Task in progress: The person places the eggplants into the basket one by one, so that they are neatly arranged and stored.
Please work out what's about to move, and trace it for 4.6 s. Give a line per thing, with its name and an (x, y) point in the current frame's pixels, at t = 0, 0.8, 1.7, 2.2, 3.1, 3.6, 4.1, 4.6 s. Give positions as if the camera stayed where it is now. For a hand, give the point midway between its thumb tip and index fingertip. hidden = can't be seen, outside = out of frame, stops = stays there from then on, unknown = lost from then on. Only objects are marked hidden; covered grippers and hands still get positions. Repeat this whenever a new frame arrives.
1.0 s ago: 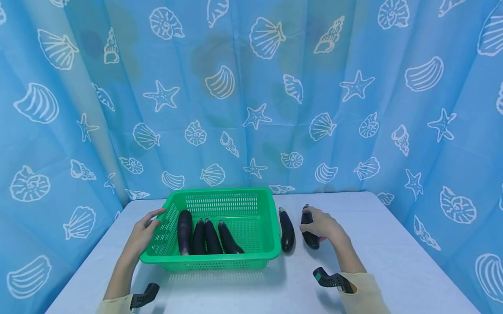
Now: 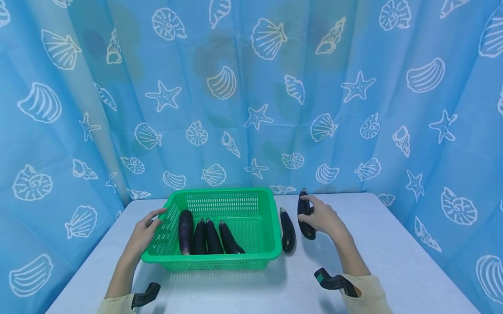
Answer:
dark purple eggplant: (305, 216) (298, 211) (289, 210) (281, 212) (265, 217) (257, 220) (249, 226) (244, 231)
right hand: (303, 205) (296, 200) (288, 200) (281, 202) (263, 206) (254, 209) (246, 216) (242, 222)

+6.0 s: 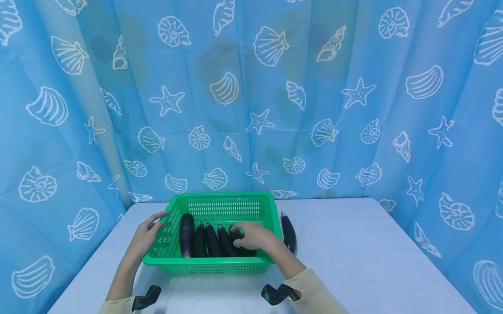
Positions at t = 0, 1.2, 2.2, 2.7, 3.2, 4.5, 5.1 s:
right hand: (237, 234) (238, 239) (246, 233) (252, 225) (261, 220) (281, 212) (285, 215)

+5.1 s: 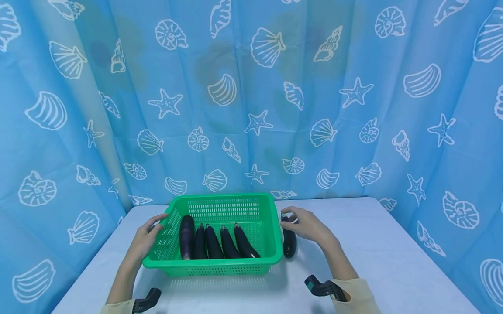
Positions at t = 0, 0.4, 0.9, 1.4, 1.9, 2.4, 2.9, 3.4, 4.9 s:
right hand: (285, 215) (287, 217) (288, 220) (287, 224) (286, 226) (286, 226) (287, 226) (287, 227) (290, 219)

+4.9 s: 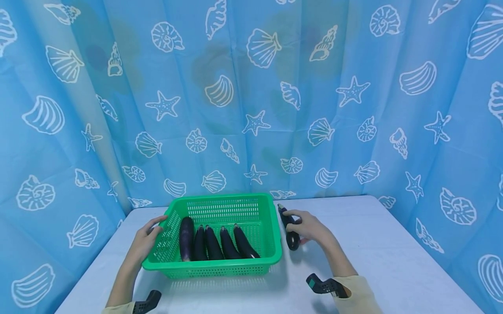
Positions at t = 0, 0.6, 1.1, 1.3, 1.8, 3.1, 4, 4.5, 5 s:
dark purple eggplant: (291, 228) (291, 223) (291, 220) (291, 219) (289, 219) (277, 222) (265, 225) (259, 227) (255, 229)
right hand: (288, 219) (288, 212) (289, 209) (289, 209) (286, 209) (274, 212) (262, 214) (257, 216) (252, 218)

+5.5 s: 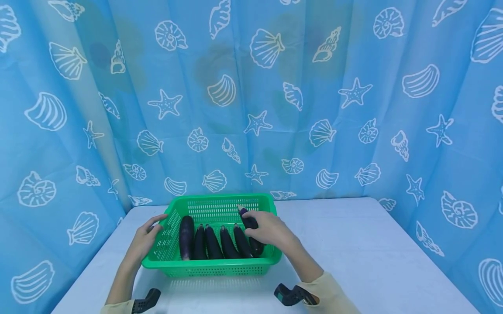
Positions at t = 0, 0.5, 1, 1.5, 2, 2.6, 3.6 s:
dark purple eggplant: (253, 232) (250, 236) (250, 239) (252, 240) (253, 240) stops
right hand: (249, 220) (245, 224) (244, 228) (247, 229) (247, 229) (250, 234) (245, 227)

